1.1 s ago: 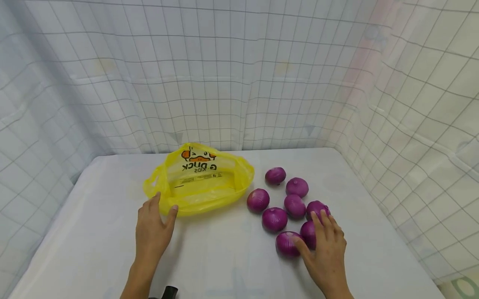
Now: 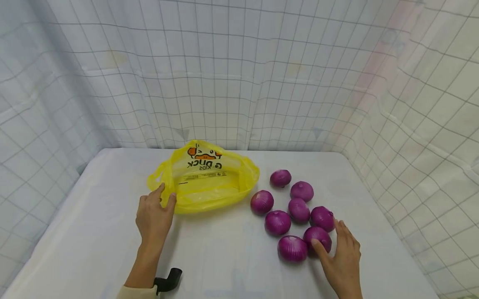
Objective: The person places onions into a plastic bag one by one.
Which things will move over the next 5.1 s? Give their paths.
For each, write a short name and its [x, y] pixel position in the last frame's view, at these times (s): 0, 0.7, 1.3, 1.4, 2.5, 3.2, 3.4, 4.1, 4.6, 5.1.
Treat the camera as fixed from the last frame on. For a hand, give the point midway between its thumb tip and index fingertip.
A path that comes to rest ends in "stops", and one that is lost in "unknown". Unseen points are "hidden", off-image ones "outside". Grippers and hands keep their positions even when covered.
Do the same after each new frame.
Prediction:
purple onion: [317, 240] [317, 240] [317, 243] [317, 243] [322, 236] [260, 193] [246, 185] [205, 170] [192, 178] [193, 183]
right hand: [316, 230] [312, 238] [312, 241] [312, 240] [315, 234] [255, 191] [241, 184] [199, 170] [185, 178] [185, 183]

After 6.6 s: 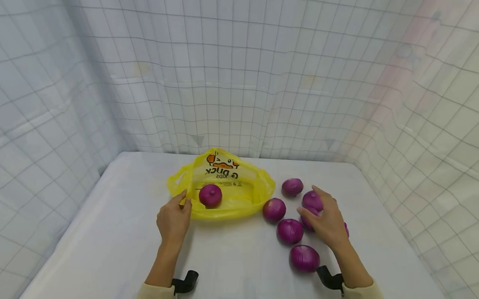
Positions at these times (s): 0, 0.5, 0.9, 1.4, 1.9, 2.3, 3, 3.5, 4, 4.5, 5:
purple onion: [345, 230] [345, 230] [336, 229] [336, 230] [337, 217] [317, 195] [280, 180] [257, 175] [236, 177] [226, 182] [227, 187]
right hand: [298, 197] [329, 216] [329, 224] [328, 226] [330, 214] [310, 192] [272, 177] [249, 173] [227, 175] [218, 179] [219, 184]

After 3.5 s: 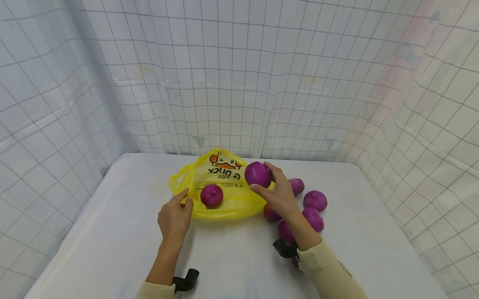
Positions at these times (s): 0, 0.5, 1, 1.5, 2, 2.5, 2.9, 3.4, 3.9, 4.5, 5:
purple onion: [258, 175] [237, 177] [228, 182] [229, 187] [231, 197] [238, 197] stops
right hand: [250, 174] [229, 175] [220, 179] [220, 184] [222, 187] [222, 182] [231, 176] [254, 167] [285, 172] [310, 185] [311, 193]

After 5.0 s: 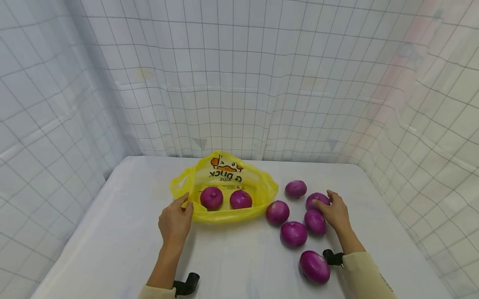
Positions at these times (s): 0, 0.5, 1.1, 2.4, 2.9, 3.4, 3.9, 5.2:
purple onion: [317, 203] [317, 202] [318, 202] [300, 181] [279, 174] [258, 173] [236, 181] [220, 206]
right hand: [313, 195] [312, 197] [313, 197] [295, 174] [273, 169] [251, 168] [229, 176] [221, 183]

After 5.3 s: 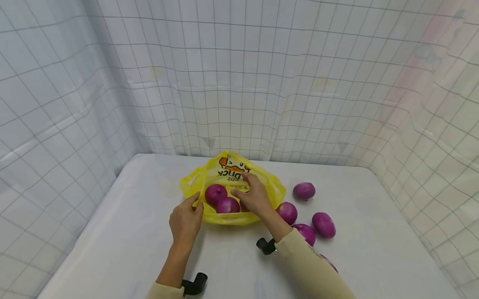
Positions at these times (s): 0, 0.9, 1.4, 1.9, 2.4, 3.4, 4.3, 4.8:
purple onion: [323, 224] [323, 224] [323, 224] [323, 224] [323, 224] [325, 225] [325, 209] [308, 194]
right hand: [229, 181] [255, 178] [282, 188] [307, 198] [318, 210] [315, 219] [315, 203] [298, 189]

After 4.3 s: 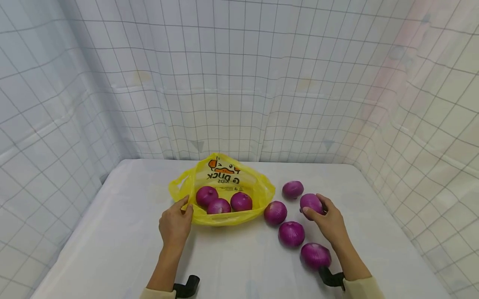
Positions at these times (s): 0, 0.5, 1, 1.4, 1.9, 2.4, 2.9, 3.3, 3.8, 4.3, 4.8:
purple onion: [311, 205] [294, 191] [274, 181] [256, 178] [237, 181] [229, 186] [225, 192] [217, 181] stops
right hand: [303, 200] [286, 187] [266, 178] [247, 174] [227, 179] [219, 183] [218, 184] [217, 183] [241, 184] [274, 195] [294, 220]

